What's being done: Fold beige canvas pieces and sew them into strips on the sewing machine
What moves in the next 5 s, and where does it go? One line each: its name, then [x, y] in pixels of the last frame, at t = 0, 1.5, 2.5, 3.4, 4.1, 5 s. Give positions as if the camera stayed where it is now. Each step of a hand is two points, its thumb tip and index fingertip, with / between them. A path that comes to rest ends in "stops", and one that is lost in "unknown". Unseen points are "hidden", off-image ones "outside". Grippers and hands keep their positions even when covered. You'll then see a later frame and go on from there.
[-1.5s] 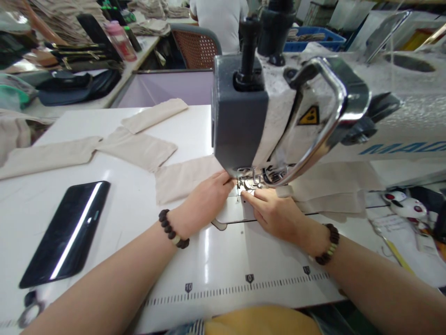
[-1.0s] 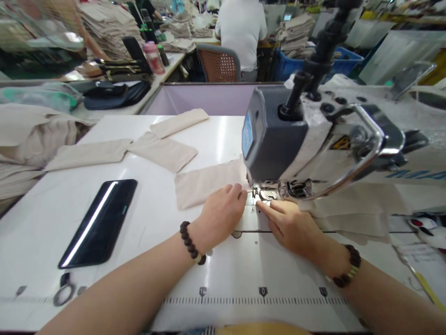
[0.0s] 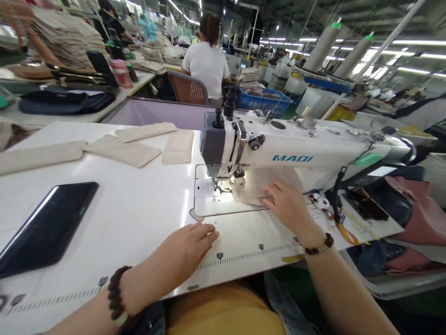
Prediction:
beige canvas piece: [268, 186] [202, 244] [190, 226] [190, 226] [186, 227] [187, 227]
left hand: [207, 244]/[219, 239] [139, 260]/[175, 246] [149, 235]/[156, 224] [149, 233]/[157, 222] [152, 231]/[156, 222] [154, 229]/[158, 223]
right hand: [266, 195]/[267, 195] [246, 260]/[229, 258] [223, 223]/[219, 217] [218, 222]/[218, 218] [222, 220]/[216, 218] [222, 220]/[225, 219]

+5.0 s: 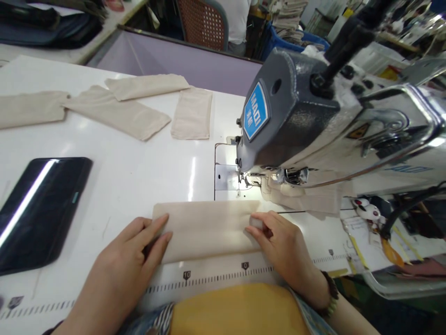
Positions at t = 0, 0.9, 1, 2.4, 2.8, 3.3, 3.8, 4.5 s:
beige canvas piece: [207, 230] [212, 228] [212, 227] [229, 178] [229, 173] [230, 170] [230, 167] [225, 154]
left hand: [167, 231]/[171, 219] [217, 235]/[212, 211] [216, 236]/[210, 207] [238, 196]/[238, 189] [235, 192]/[239, 182] [235, 189]/[238, 182] [237, 208]/[240, 207] [238, 187]/[239, 188]
right hand: [251, 225]/[251, 220] [218, 242]/[214, 215] [218, 241]/[214, 216] [256, 209]/[241, 204] [257, 202]/[243, 198] [258, 200]/[243, 197] [258, 205]/[244, 204] [258, 196]/[243, 189]

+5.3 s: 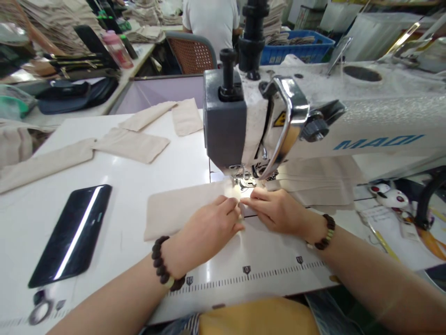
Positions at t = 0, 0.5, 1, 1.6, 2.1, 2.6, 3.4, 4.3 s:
beige canvas piece: [197, 207] [196, 208] [195, 190] [194, 176] [189, 171] [209, 212] [220, 180] [219, 178]
right hand: [255, 207]/[242, 206] [254, 220]/[247, 222] [251, 203]/[238, 197] [251, 201]/[238, 191] [252, 202]/[239, 192] [253, 202]/[240, 194] [248, 208]/[243, 207] [249, 211]/[245, 212]

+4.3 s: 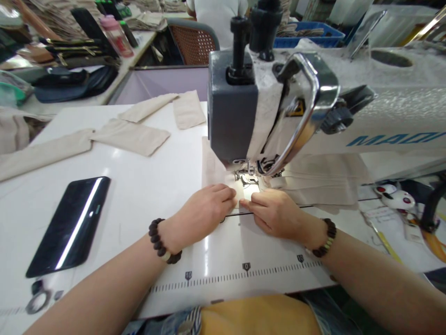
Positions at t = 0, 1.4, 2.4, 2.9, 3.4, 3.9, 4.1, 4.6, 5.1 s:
beige canvas piece: [220, 173] [215, 155] [199, 202] [198, 190] [195, 174] [191, 171] [197, 131] stops
left hand: [234, 206]/[236, 206] [231, 184]/[231, 188] [239, 220]/[244, 223] [233, 201]/[241, 201] [227, 183]/[235, 185] [222, 186]/[226, 183] [214, 178]/[218, 173] [221, 190]/[225, 186] [216, 226]/[224, 216]
right hand: [251, 208]/[245, 209] [252, 198]/[240, 188] [257, 218]/[250, 220] [253, 205]/[242, 200] [252, 199]/[240, 188] [254, 199]/[239, 189] [254, 199]/[239, 187] [293, 196]/[294, 200] [295, 170]/[292, 174]

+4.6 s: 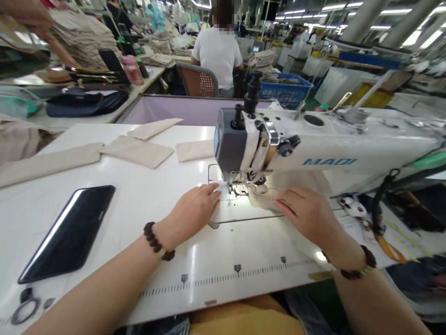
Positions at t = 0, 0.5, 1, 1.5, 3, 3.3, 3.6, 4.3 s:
beige canvas piece: hidden [288, 191] [287, 191] [299, 236] [208, 239] stops
left hand: [218, 200]/[221, 197] [214, 228]/[220, 222] [218, 234]/[223, 227] [251, 258]/[271, 244] [163, 251]/[171, 237] stops
right hand: [275, 203]/[276, 207] [277, 184]/[276, 188] [278, 181]/[276, 186] [311, 302]/[309, 322] [242, 235]/[235, 224] [239, 235]/[233, 225] [237, 234]/[233, 225] [236, 232]/[232, 226]

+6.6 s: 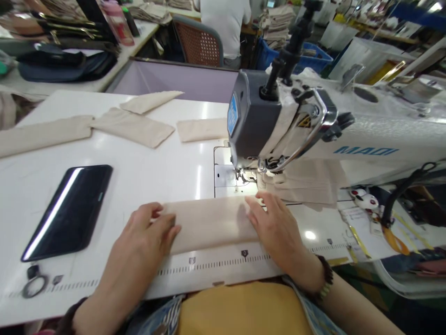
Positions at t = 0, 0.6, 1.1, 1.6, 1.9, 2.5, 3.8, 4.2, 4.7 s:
beige canvas piece: [210, 223] [212, 219] [202, 221] [227, 182] [227, 177] [226, 172] stops
left hand: [179, 225]/[177, 217] [216, 225]/[210, 200] [179, 228]/[168, 204] [222, 185]/[224, 183] [235, 190]/[233, 183] [232, 183]/[231, 178] [240, 202]/[234, 202] [244, 200]/[238, 204] [244, 203]/[239, 206]
right hand: [253, 212]/[244, 203] [216, 232]/[214, 207] [216, 232]/[215, 206] [248, 213]/[240, 213] [248, 205]/[241, 202] [247, 196]/[241, 192] [251, 210]/[248, 209] [248, 213]/[243, 207] [247, 214]/[243, 208]

